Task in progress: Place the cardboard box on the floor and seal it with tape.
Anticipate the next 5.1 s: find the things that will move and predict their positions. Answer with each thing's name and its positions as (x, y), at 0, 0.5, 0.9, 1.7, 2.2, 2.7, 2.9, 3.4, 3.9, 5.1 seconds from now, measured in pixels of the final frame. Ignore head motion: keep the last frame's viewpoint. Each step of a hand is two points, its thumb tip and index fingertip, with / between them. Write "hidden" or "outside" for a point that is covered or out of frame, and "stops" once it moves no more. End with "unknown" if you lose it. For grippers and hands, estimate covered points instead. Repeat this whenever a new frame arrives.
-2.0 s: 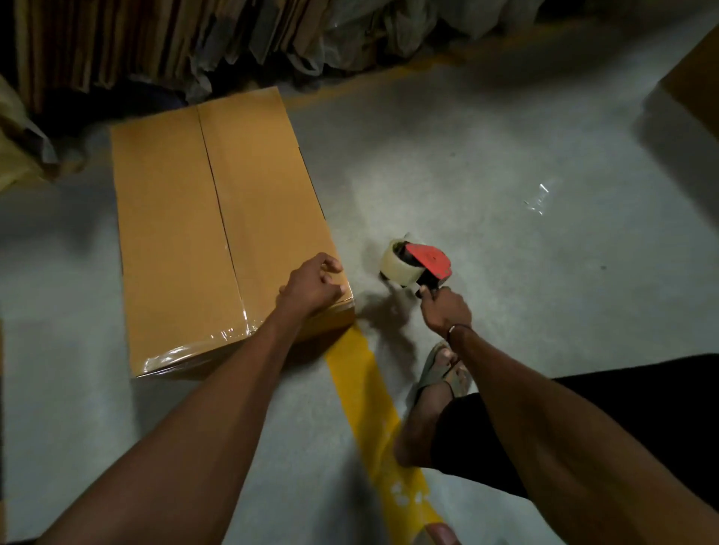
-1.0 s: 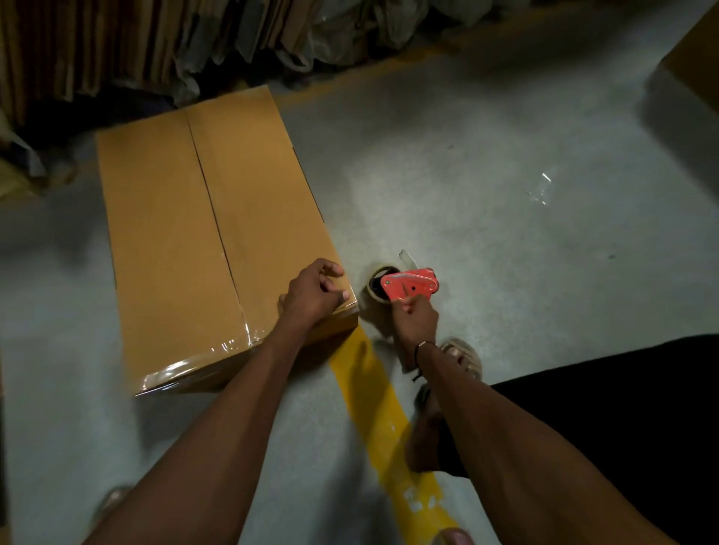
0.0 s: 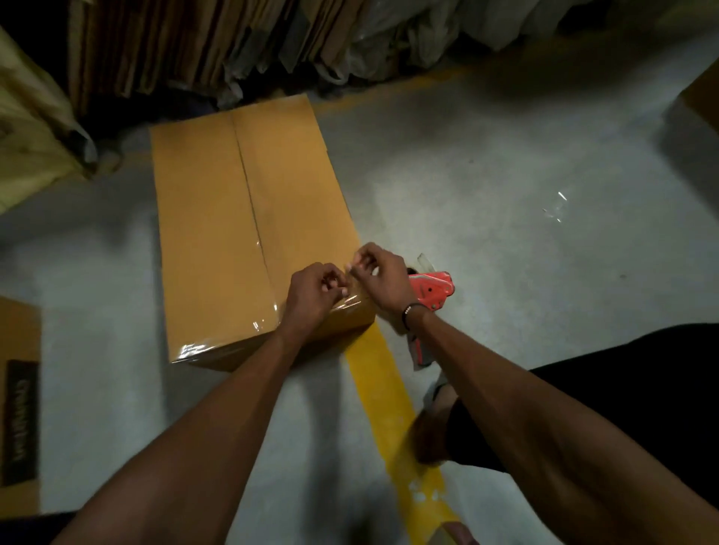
brown cardboard box: (258, 230) (254, 234) (252, 236) (247, 237) (246, 238) (245, 240) (245, 238) stops
left hand: (344, 295)/(342, 286) (314, 318)/(317, 305) (308, 333)/(315, 299) (200, 361)/(192, 311) (179, 381)/(175, 324) (179, 369)/(174, 333) (179, 365)/(175, 333) (234, 370)/(177, 321) (245, 358)/(192, 314) (228, 331)/(169, 328)
right hand: (351, 266)/(358, 266) (337, 308)/(331, 295) (350, 315)/(334, 299) (338, 304)/(322, 292) (352, 306)/(326, 299) (378, 296)/(344, 292) (372, 290)/(343, 290) (386, 299)/(363, 270) (375, 293)/(366, 264) (302, 312)/(363, 265)

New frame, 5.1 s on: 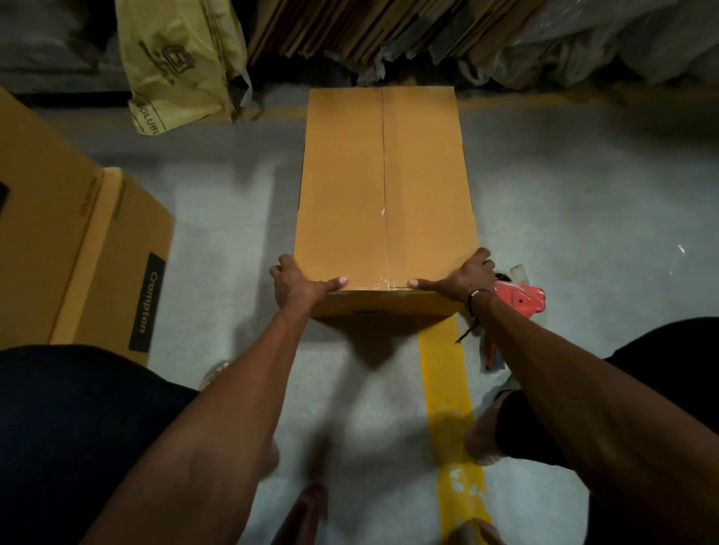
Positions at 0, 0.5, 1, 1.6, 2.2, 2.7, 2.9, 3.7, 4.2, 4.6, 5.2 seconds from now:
brown cardboard box: (385, 200) (383, 206) (365, 219) (352, 219) (355, 235) (379, 258) (386, 260) (402, 239) (400, 238) (402, 241) (403, 250)
left hand: (344, 279)/(294, 262) (309, 293)/(295, 279) (356, 313)/(349, 333) (261, 243)/(207, 229) (305, 305)/(250, 302) (398, 387)/(370, 367) (377, 359)/(361, 357) (380, 251)/(386, 216) (387, 269)/(398, 231) (381, 329)/(400, 280) (326, 358)/(331, 321)
right hand: (414, 282)/(475, 257) (439, 277)/(480, 248) (385, 297)/(432, 297) (450, 259)/(474, 216) (431, 277)/(449, 287) (395, 344)/(438, 326) (422, 352)/(444, 324) (417, 277)/(411, 245) (411, 261)/(411, 234) (413, 273)/(411, 244) (471, 362)/(455, 317)

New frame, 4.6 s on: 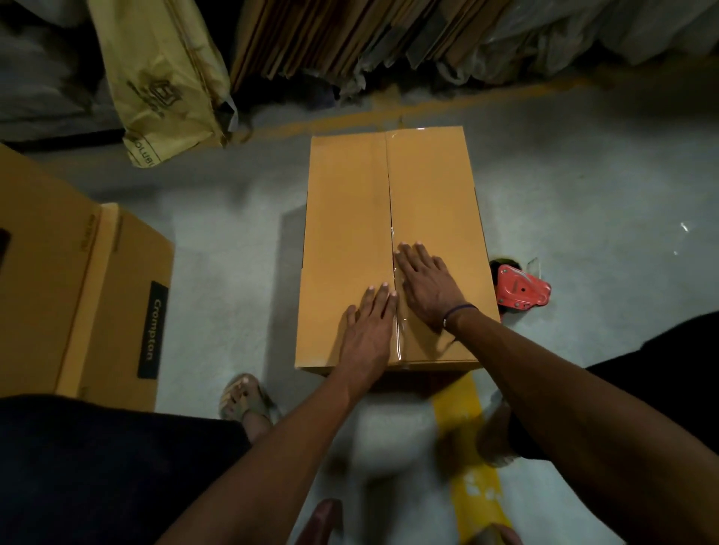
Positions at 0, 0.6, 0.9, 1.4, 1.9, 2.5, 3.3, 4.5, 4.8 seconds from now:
brown cardboard box: (392, 247) (393, 257) (385, 234) (383, 227) (382, 226) (371, 231) stops
red tape dispenser: (519, 288) (519, 288) (519, 288) (516, 288) (521, 284) (541, 198) (397, 248) (381, 301) (379, 302)
left hand: (378, 336)/(392, 287) (324, 370)/(327, 333) (323, 346)/(324, 307) (441, 289)/(454, 272) (461, 293)/(471, 276) (405, 265)/(422, 261) (330, 308)/(345, 301) (279, 319)/(280, 335) (282, 319)/(283, 336)
right hand: (404, 278)/(401, 249) (472, 362)/(450, 319) (463, 326)/(442, 287) (516, 298)/(501, 319) (515, 286)/(495, 312) (612, 203)/(549, 251) (454, 241)/(440, 337) (410, 272)/(431, 330) (407, 276)/(426, 330)

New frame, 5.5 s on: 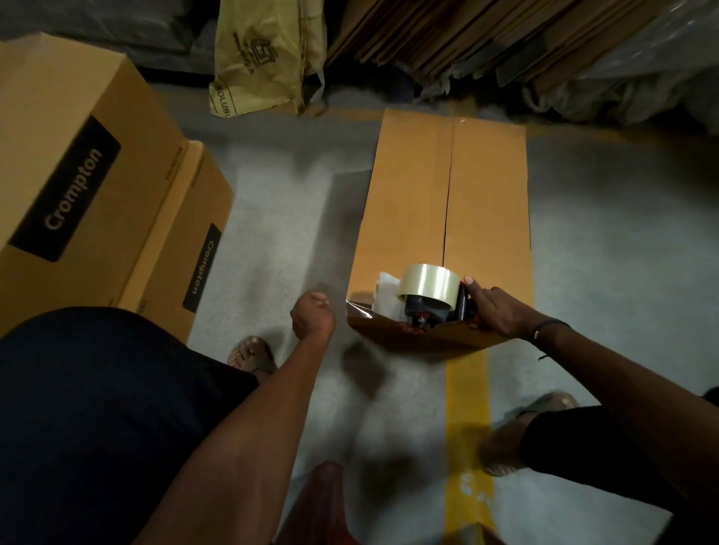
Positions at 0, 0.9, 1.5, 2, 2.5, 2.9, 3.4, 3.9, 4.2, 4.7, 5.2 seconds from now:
brown cardboard box: (446, 225) (454, 227) (460, 228) (468, 229) (467, 226) (467, 226) (468, 226) (470, 223) (472, 223) (468, 228) (459, 226)
red tape dispenser: (427, 301) (512, 311) (521, 315) (554, 322) (553, 315) (557, 315) (581, 310) (545, 336) (533, 341) (531, 352) (531, 352)
left hand: (324, 304)/(330, 300) (371, 295)/(356, 281) (460, 321)/(469, 311) (540, 287)/(495, 307) (589, 288)/(528, 293) (591, 295)/(545, 302) (546, 300)/(531, 298) (522, 318)/(528, 298) (522, 319)/(531, 300) (472, 324)/(478, 307) (444, 320)/(453, 299)
right hand: (468, 281)/(475, 327) (562, 291)/(572, 336) (572, 294)/(584, 336) (606, 305)/(610, 347) (598, 293)/(606, 335) (603, 297)/(613, 333) (622, 323)/(615, 346) (525, 364)/(524, 379) (527, 367)/(526, 375) (499, 302)/(499, 299) (481, 324)/(470, 303)

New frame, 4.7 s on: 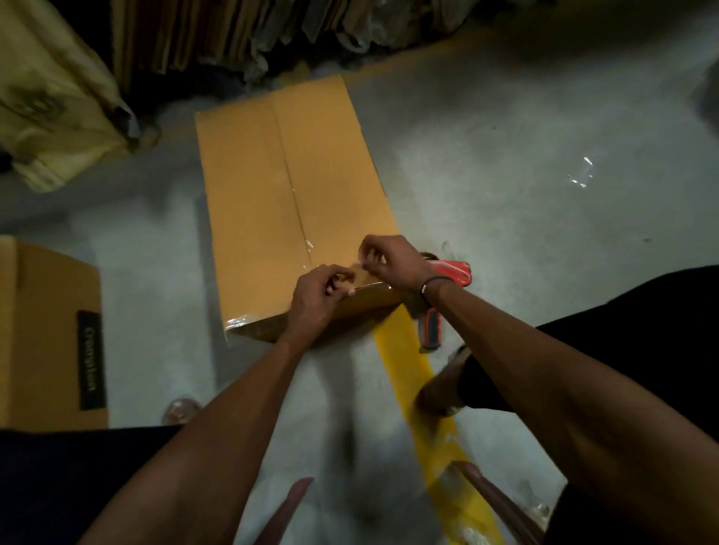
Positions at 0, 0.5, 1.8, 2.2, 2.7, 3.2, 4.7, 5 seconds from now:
left hand: (352, 295)/(352, 277) (329, 303)/(328, 279) (243, 338)/(220, 299) (216, 341)/(222, 307) (239, 334)/(220, 303) (242, 335)/(225, 302) (290, 234)/(207, 242) (301, 234)/(215, 240)
right hand: (365, 264)/(364, 261) (364, 290)/(345, 275) (409, 280)/(388, 268) (411, 285)/(388, 259) (405, 275)/(383, 261) (407, 278)/(389, 259) (310, 234)/(380, 197) (304, 234)/(382, 198)

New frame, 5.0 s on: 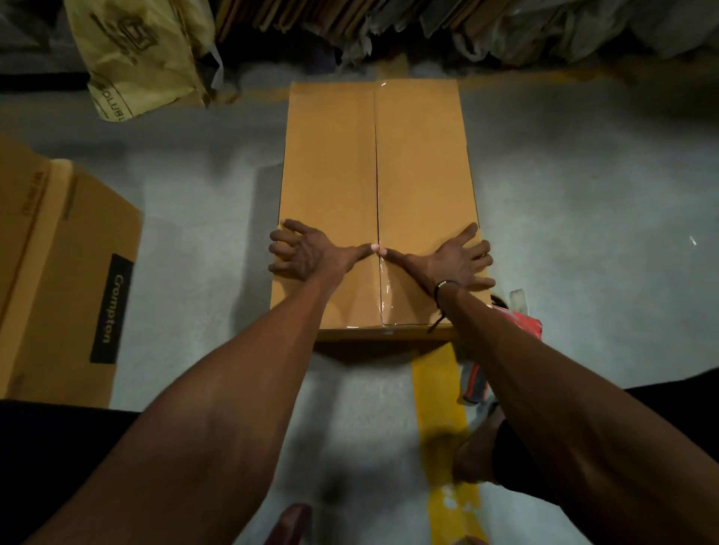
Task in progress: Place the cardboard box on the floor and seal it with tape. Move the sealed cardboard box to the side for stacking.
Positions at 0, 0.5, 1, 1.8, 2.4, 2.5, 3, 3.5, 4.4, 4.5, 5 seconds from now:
brown cardboard box: (377, 210) (377, 212) (376, 222) (375, 217) (376, 227) (380, 221) outside hidden outside outside outside
left hand: (378, 245)/(282, 225) (371, 261)/(287, 229) (342, 292)/(259, 271) (374, 285)/(270, 265) (307, 301)/(277, 282) (306, 304)/(278, 282) (486, 197)/(417, 160) outside outside outside outside
right hand: (384, 247)/(475, 228) (385, 258)/(475, 227) (394, 291)/(484, 258) (386, 286)/(474, 265) (431, 299)/(478, 268) (441, 295)/(487, 259) outside outside outside outside outside

